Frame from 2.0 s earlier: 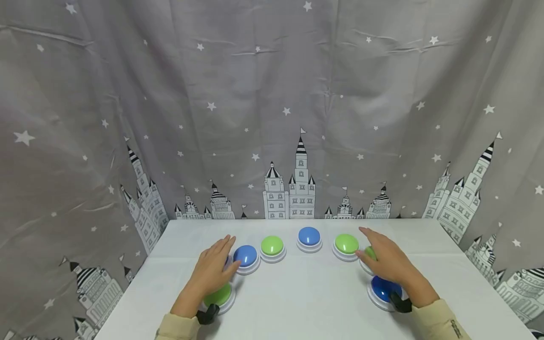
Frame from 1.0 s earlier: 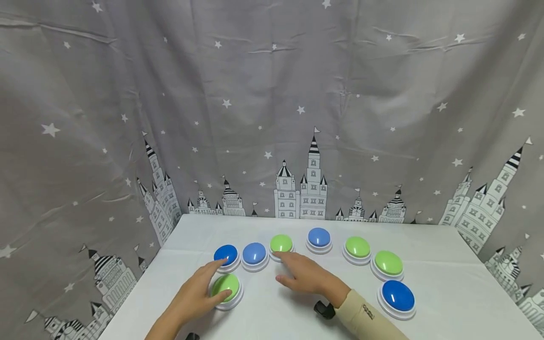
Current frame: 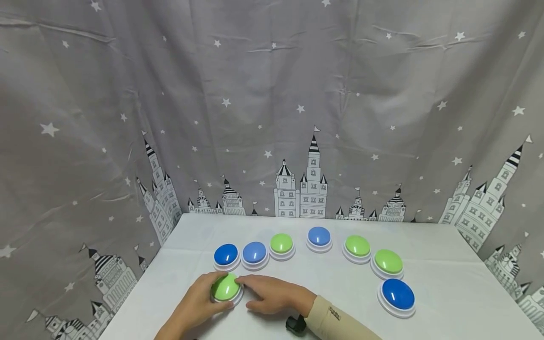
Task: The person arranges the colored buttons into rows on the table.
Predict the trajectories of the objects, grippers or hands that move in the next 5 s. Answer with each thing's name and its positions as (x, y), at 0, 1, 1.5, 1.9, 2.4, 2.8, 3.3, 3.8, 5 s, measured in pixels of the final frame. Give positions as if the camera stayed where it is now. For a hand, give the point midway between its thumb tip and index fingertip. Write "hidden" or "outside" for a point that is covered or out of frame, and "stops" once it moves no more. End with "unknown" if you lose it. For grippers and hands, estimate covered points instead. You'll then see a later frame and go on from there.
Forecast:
green push button: (226, 288) (245, 323) stops
left hand: (222, 287) (242, 322) (241, 327) (242, 325) (239, 293) (237, 273) (238, 256) (241, 255) (245, 262)
right hand: (231, 292) (249, 334) (249, 339) (251, 338) (255, 308) (255, 286) (255, 270) (254, 264) (256, 275)

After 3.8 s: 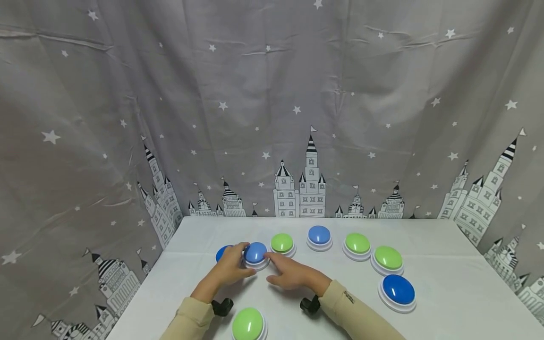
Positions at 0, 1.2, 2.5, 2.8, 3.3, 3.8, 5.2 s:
light blue push button: (256, 254) (259, 263) (258, 285) stops
left hand: (243, 256) (246, 262) (248, 284) (247, 285) (246, 285) (244, 277) (272, 244)
right hand: (255, 264) (257, 275) (259, 303) (258, 305) (258, 308) (261, 298) (281, 249)

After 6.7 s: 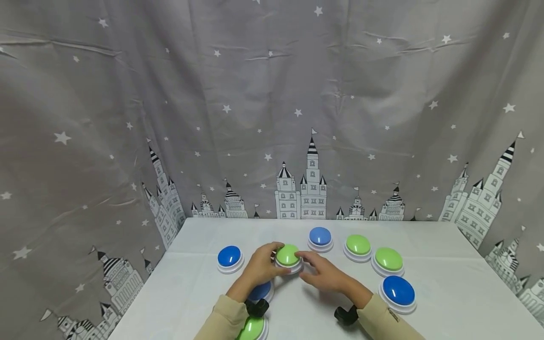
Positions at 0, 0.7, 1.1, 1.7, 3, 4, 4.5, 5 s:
green push button: (288, 257) (291, 273) (290, 283) (289, 302) (288, 326) stops
left hand: (278, 257) (282, 272) (280, 283) (279, 301) (277, 326) (278, 329) (283, 292) (292, 262)
right hand: (287, 262) (291, 280) (292, 293) (291, 314) outside outside (298, 314) (308, 276)

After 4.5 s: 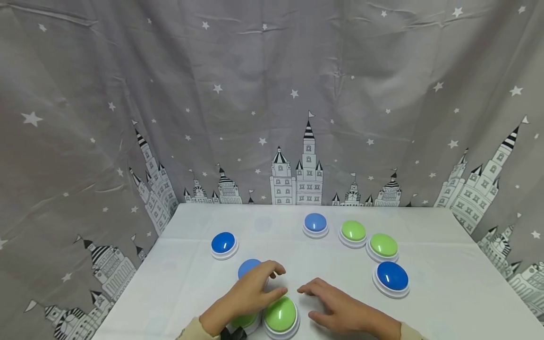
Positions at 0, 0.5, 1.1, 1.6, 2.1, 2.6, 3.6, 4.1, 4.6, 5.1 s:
light blue push button: (315, 224) (315, 224) (315, 224) (314, 225) (314, 226) (311, 232) (289, 259) (285, 271) (284, 275) (283, 275)
left hand: (277, 280) (287, 250) (295, 231) (300, 225) (301, 226) (299, 231) (277, 259) (274, 271) (272, 276) (272, 276)
right hand: (292, 302) (302, 264) (311, 240) (311, 232) (311, 230) (310, 239) (291, 271) (287, 283) (285, 287) (285, 288)

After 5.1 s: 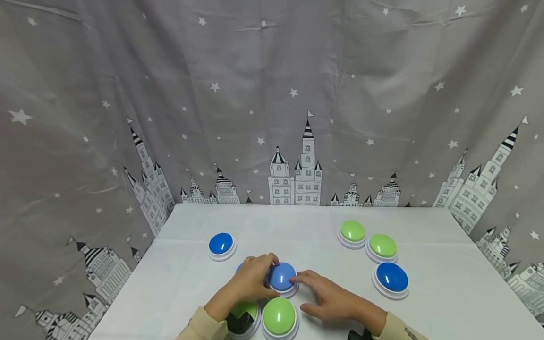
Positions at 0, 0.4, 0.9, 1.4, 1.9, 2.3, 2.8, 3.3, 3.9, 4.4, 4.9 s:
green push button: (352, 232) (352, 232) (352, 232) (352, 232) (352, 232) (352, 234) (352, 235) (348, 236) (341, 242) (333, 253) (327, 275)
left hand: (271, 277) (272, 278) (281, 265) (309, 252) (326, 243) (332, 236) (336, 236) (334, 236) (326, 242) (318, 255) (312, 276)
right hand: (284, 290) (284, 291) (296, 276) (325, 250) (344, 238) (346, 236) (344, 238) (343, 237) (337, 245) (332, 259) (328, 285)

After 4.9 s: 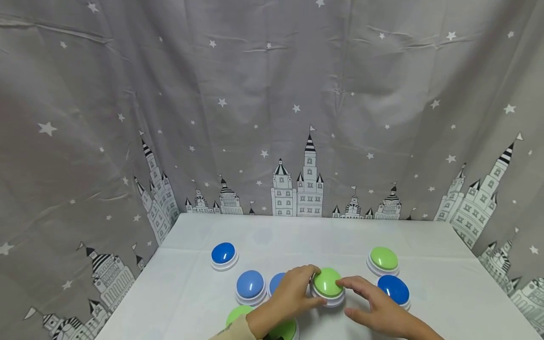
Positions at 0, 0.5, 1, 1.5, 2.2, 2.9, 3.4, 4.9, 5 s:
green push button: (328, 284) (323, 306) (321, 322) (319, 329) (320, 329) (324, 326) stops
left hand: (313, 285) (308, 306) (306, 324) (302, 331) (309, 328) (337, 278) (339, 268) (360, 257) (356, 257)
right hand: (328, 294) (323, 315) (325, 334) (325, 339) (326, 328) (355, 268) (365, 259) stops

